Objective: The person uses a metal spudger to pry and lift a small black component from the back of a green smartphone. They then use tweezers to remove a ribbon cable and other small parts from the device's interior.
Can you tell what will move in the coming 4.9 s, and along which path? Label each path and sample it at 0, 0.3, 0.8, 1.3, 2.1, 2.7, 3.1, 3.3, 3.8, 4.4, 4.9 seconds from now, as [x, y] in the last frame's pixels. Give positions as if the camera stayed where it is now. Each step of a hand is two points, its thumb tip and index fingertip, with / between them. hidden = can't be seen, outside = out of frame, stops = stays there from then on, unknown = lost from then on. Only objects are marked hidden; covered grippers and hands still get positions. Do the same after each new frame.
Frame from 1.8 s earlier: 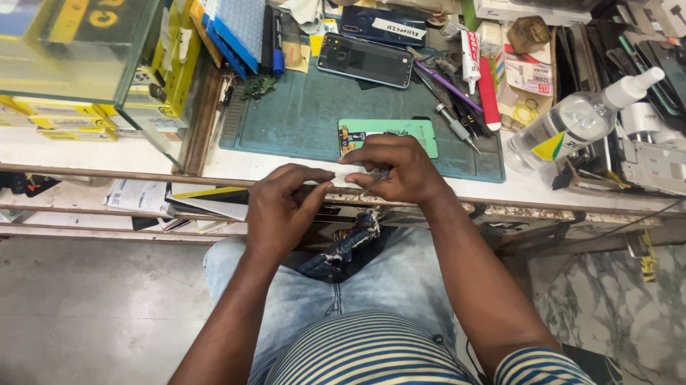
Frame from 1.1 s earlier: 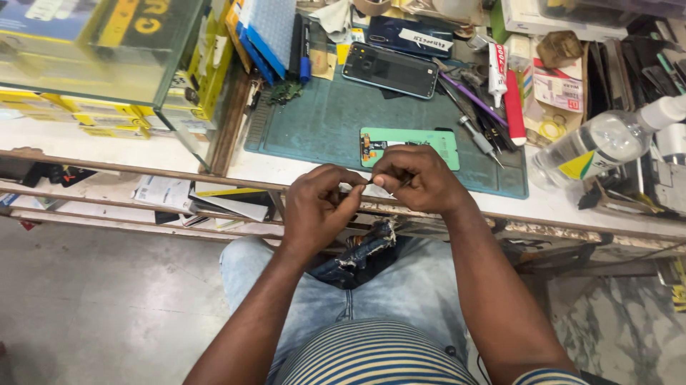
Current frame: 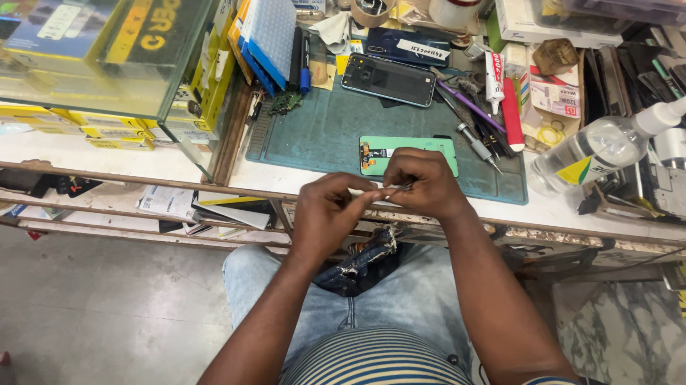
metal tweezers: [399, 187] [400, 184] [401, 182] [403, 179] [421, 166] [405, 158] [406, 158] [410, 163] [405, 159] [405, 153] [404, 158]
left hand: [374, 196]/[370, 188] [362, 197]/[364, 187] [221, 151]/[248, 162] [266, 58]/[271, 38] [348, 159]/[334, 143] [350, 151]/[330, 136] [352, 153]/[329, 137] [351, 153]/[329, 136] [352, 154]/[330, 137] [352, 154]/[330, 137] [352, 155]/[339, 140]
right hand: [380, 194]/[395, 184] [374, 181]/[395, 178] [375, 179]/[396, 176] [383, 170]/[401, 172] [390, 158]/[393, 148] [380, 156]/[383, 149] [382, 155]/[384, 151] [383, 158]/[386, 154] [382, 156]/[385, 152] [382, 150]/[383, 145] [383, 156]/[384, 146]

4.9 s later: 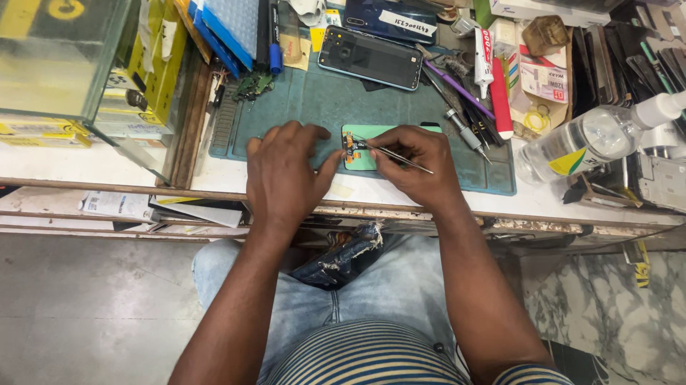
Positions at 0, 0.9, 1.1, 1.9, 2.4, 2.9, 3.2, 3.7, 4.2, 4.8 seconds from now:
metal tweezers: [397, 156] [398, 156] [396, 156] [390, 168] [394, 153] [401, 142] [420, 134] [424, 135] [405, 161] [402, 160]
left hand: [340, 155]/[325, 137] [327, 162]/[345, 146] stops
right hand: [373, 154]/[375, 143] [374, 150]/[373, 141] [374, 153]/[373, 143] [364, 157]/[368, 148] [367, 145]/[373, 143] [374, 135]/[380, 137] [391, 127]/[399, 128] [395, 129]/[405, 128] [376, 152]/[385, 145] [375, 152]/[382, 142]

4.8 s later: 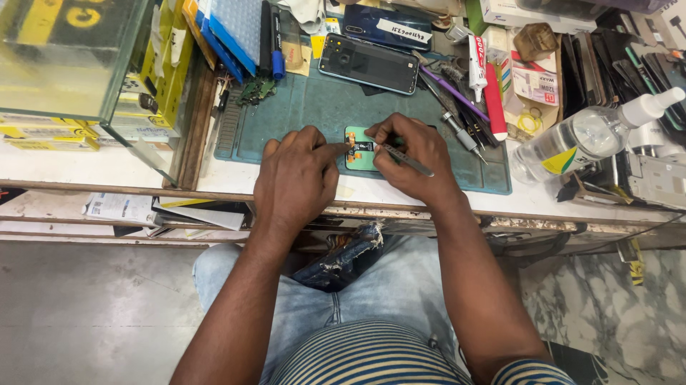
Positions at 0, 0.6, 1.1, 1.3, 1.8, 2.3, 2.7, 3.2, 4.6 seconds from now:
metal tweezers: [404, 158] [430, 149] [461, 145] [475, 153] [463, 132] [442, 141] [410, 150] [401, 142] [458, 131]
left hand: [329, 162]/[345, 145] [335, 146]/[332, 132] [344, 133]/[340, 132] [358, 158]/[349, 159] [363, 228]/[361, 218] [365, 186]/[353, 174] [373, 194]/[359, 154] [376, 212]/[351, 144] [376, 214]/[350, 143]
right hand: [378, 151]/[384, 141] [398, 127]/[403, 125] [507, 128]/[451, 118] [534, 145]/[466, 126] [499, 123]/[453, 113] [420, 132]/[426, 121] [382, 144]/[384, 139] [375, 139]/[377, 134] [436, 130]/[447, 124]

